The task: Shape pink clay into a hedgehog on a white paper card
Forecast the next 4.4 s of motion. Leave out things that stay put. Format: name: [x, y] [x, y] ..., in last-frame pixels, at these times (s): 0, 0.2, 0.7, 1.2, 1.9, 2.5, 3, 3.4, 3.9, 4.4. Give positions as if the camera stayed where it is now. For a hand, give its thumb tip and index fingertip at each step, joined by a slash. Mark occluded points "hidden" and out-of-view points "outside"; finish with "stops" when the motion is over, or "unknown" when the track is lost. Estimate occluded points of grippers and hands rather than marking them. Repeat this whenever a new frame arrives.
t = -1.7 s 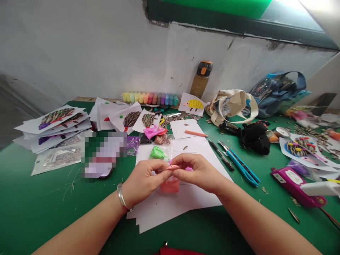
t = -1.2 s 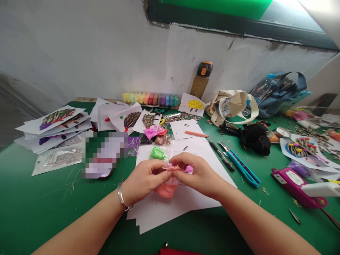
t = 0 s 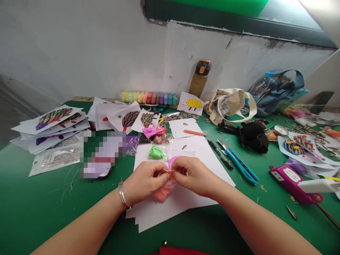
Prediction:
plastic bag of peach-pink clay: [164, 189] [163, 188] [165, 187] [165, 185] [151, 150] [145, 143] [141, 148] stops
small piece of peach-pink clay: hidden hidden hidden [172, 166] [187, 148] [181, 152] [171, 161] [171, 163] [171, 165] hidden
left hand: [171, 174]/[169, 182] [170, 174]/[169, 182] [172, 171]/[170, 179] [172, 170]/[169, 178] [151, 143]/[147, 139] [160, 160]/[160, 155] [171, 166]/[174, 160] [172, 165]/[175, 166] [173, 164]/[178, 163] [177, 168]/[178, 165]
right hand: [176, 175]/[176, 178] [175, 175]/[174, 177] [176, 172]/[176, 174] [177, 168]/[178, 172] [188, 145]/[187, 146] [184, 149]/[183, 148] [172, 159]/[175, 159] [171, 164]/[168, 169] [172, 167]/[173, 168] [175, 169]/[173, 171]

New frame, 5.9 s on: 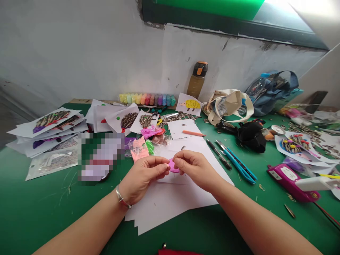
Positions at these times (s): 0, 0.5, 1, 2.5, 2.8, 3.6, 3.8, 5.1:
left hand: [172, 165]/[171, 164] [168, 163]/[166, 160] [172, 166]/[172, 163] [172, 168]/[170, 158] [174, 168]/[172, 164] [173, 164]/[171, 170] [172, 162]/[170, 170] [159, 165]/[164, 167]
right hand: [175, 161]/[174, 167] [176, 161]/[175, 165] [171, 167]/[169, 171] [170, 166]/[168, 171] [170, 164]/[170, 169] [172, 165]/[171, 171] [172, 165]/[171, 171] [170, 166]/[169, 173]

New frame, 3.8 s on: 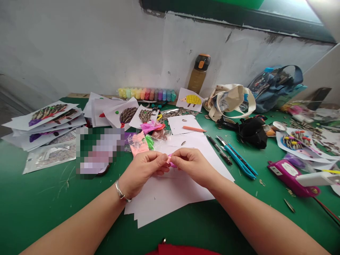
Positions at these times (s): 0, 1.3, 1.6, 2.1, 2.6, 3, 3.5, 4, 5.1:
left hand: [172, 156]/[170, 164] [158, 159]/[164, 161] [162, 163]/[161, 169] [162, 161]/[164, 166] [164, 164]/[165, 169] [164, 166]/[166, 167] stops

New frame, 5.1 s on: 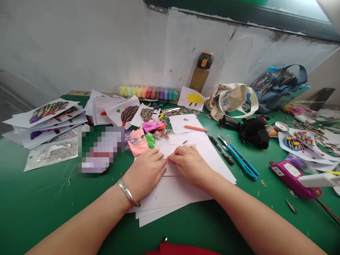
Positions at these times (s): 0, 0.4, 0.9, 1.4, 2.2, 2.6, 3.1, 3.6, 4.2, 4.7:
left hand: [166, 167]/[166, 167] [166, 167]/[167, 167] [166, 167]/[167, 167] [166, 167]/[168, 165] [166, 167]/[167, 168] [166, 167]/[167, 166] [164, 165]/[164, 170] [164, 166]/[165, 168] [160, 162]/[162, 168] [159, 163]/[161, 169]

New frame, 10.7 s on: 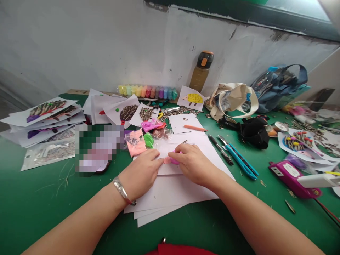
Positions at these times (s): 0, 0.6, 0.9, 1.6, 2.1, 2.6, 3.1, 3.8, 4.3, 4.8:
right hand: [180, 159]/[168, 161] [177, 160]/[168, 162] [176, 161]/[167, 162] [176, 163]/[166, 165] [177, 163]/[165, 163] [182, 164]/[171, 168] [178, 165]/[169, 169] [180, 164]/[169, 169] [180, 160]/[170, 165] [182, 162]/[172, 166]

